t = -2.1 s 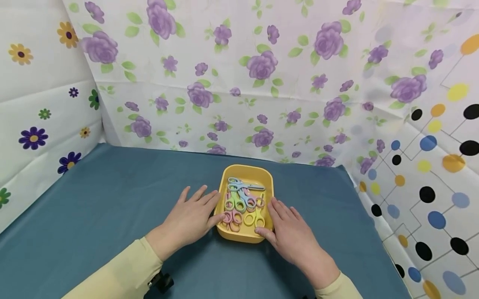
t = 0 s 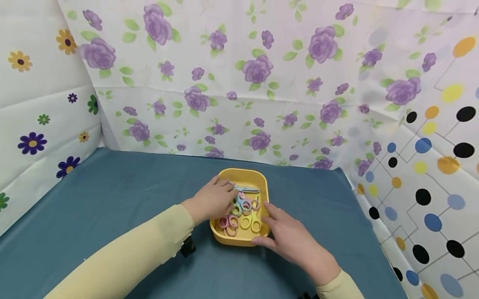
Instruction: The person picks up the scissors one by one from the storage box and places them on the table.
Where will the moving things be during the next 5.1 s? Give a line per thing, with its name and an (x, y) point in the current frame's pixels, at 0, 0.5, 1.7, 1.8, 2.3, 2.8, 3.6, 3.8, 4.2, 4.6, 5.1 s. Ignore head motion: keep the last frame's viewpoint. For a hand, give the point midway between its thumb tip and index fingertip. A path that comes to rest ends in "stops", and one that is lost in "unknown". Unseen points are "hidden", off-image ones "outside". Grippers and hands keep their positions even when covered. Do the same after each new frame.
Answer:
light blue scissors: (240, 189) (239, 189) (241, 191) (240, 192) (241, 193) (240, 193) (238, 196) (238, 192) (234, 184) (227, 184) (216, 184)
left hand: (234, 198) (233, 196) (235, 196) (235, 196) (236, 201) (237, 201) (237, 198) (236, 197) (233, 193) (225, 193) (216, 193)

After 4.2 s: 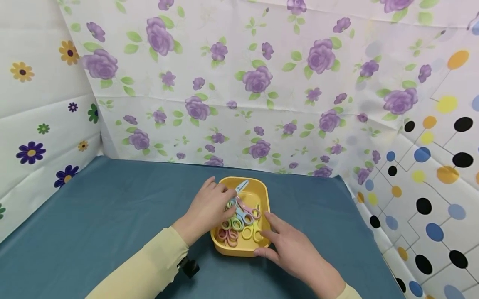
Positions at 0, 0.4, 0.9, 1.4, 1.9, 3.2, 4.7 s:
light blue scissors: (234, 193) (228, 193) (217, 193) (206, 192) (198, 187) (187, 196) (186, 198)
left hand: (233, 201) (226, 201) (216, 202) (206, 200) (198, 196) (187, 205) (192, 217)

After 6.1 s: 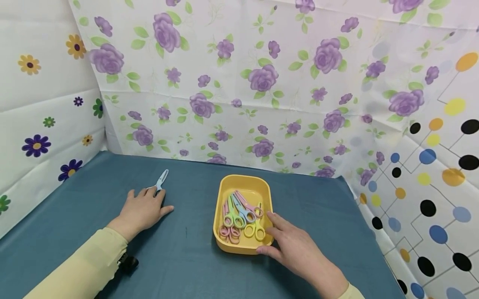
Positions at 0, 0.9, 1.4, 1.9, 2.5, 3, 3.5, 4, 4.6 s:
light blue scissors: (158, 184) (140, 180) (130, 179) (126, 178) (118, 177) stops
left hand: (167, 199) (151, 193) (141, 190) (136, 189) (128, 188) (128, 188) (129, 187) (130, 181) (153, 177)

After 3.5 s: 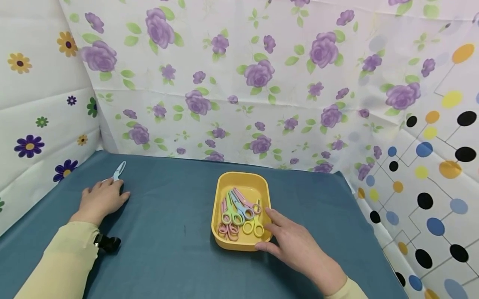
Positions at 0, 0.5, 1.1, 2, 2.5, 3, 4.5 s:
left hand: (125, 187) (126, 180) (149, 176) (195, 184) (203, 189) (209, 194) (240, 215)

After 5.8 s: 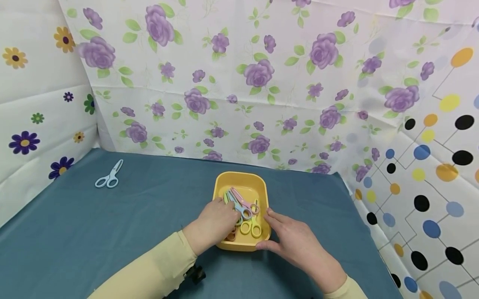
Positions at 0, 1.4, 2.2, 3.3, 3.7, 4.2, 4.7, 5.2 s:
light green scissors: (228, 202) (239, 205) (237, 204) (236, 204) (237, 203) (235, 201) (234, 197) (230, 193)
left hand: (231, 224) (238, 219) (234, 220) (233, 218) (235, 214) (235, 211) (234, 207) (229, 203)

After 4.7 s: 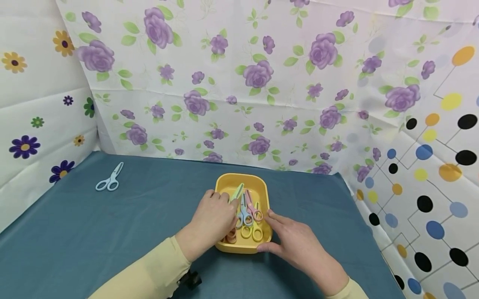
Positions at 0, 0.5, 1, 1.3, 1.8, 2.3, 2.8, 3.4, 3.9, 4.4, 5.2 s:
light green scissors: (233, 199) (227, 195) (221, 196) (213, 194) (206, 194) (197, 192) (191, 192) (182, 194) stops
left hand: (234, 208) (229, 204) (223, 204) (216, 202) (209, 201) (201, 200) (195, 199) (186, 202) (183, 203) (182, 207) (185, 207)

